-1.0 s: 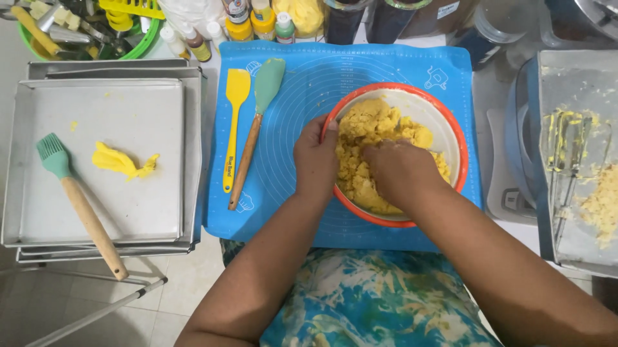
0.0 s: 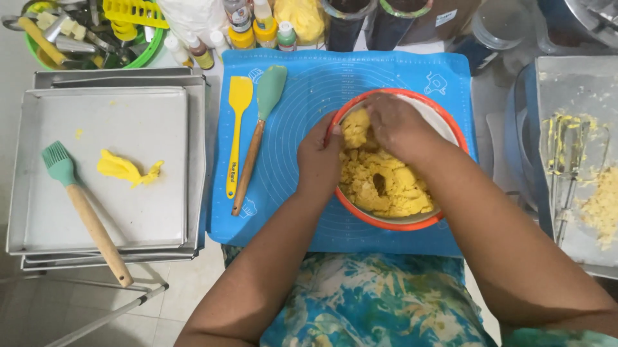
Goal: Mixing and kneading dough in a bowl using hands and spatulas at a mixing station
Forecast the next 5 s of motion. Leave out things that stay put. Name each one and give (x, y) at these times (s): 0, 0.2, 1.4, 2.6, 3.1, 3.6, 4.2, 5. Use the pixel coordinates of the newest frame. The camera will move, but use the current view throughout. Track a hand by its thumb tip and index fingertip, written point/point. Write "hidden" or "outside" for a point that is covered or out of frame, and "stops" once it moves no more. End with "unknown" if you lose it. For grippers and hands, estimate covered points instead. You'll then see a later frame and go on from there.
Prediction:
white bowl with orange rim: (397, 160) (398, 161) (391, 156) (379, 157) (379, 157) (383, 159) (383, 154) (388, 154)
yellow dough: (381, 169) (384, 172) (384, 168) (374, 164) (369, 172) (377, 173) (378, 162) (385, 160)
left hand: (341, 125)/(339, 109) (334, 126)/(335, 109) (329, 145)/(315, 123) (331, 107)/(336, 97) (327, 114)/(332, 105) (328, 116)/(332, 108) (321, 127)/(321, 116) (323, 101)/(313, 89)
right hand: (371, 109)/(364, 103) (366, 143)/(362, 132) (388, 154)/(373, 152) (365, 114)/(371, 123) (354, 158)/(355, 135) (407, 202)/(380, 185) (381, 176)/(383, 175) (441, 126)/(431, 119)

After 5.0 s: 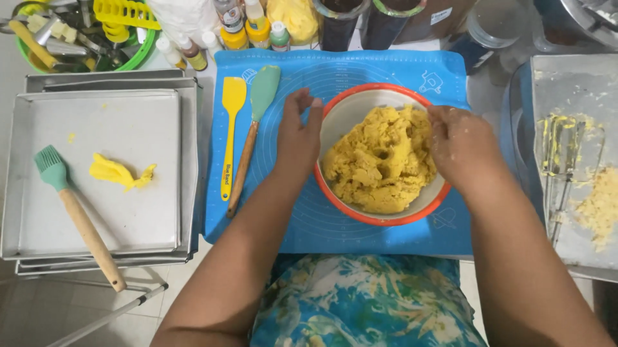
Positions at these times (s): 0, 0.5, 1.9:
left hand: (317, 102)/(308, 90) (338, 104)/(338, 99) (326, 113)/(334, 111)
right hand: (437, 126)/(427, 119) (396, 113)/(391, 119) (406, 190)/(389, 199)

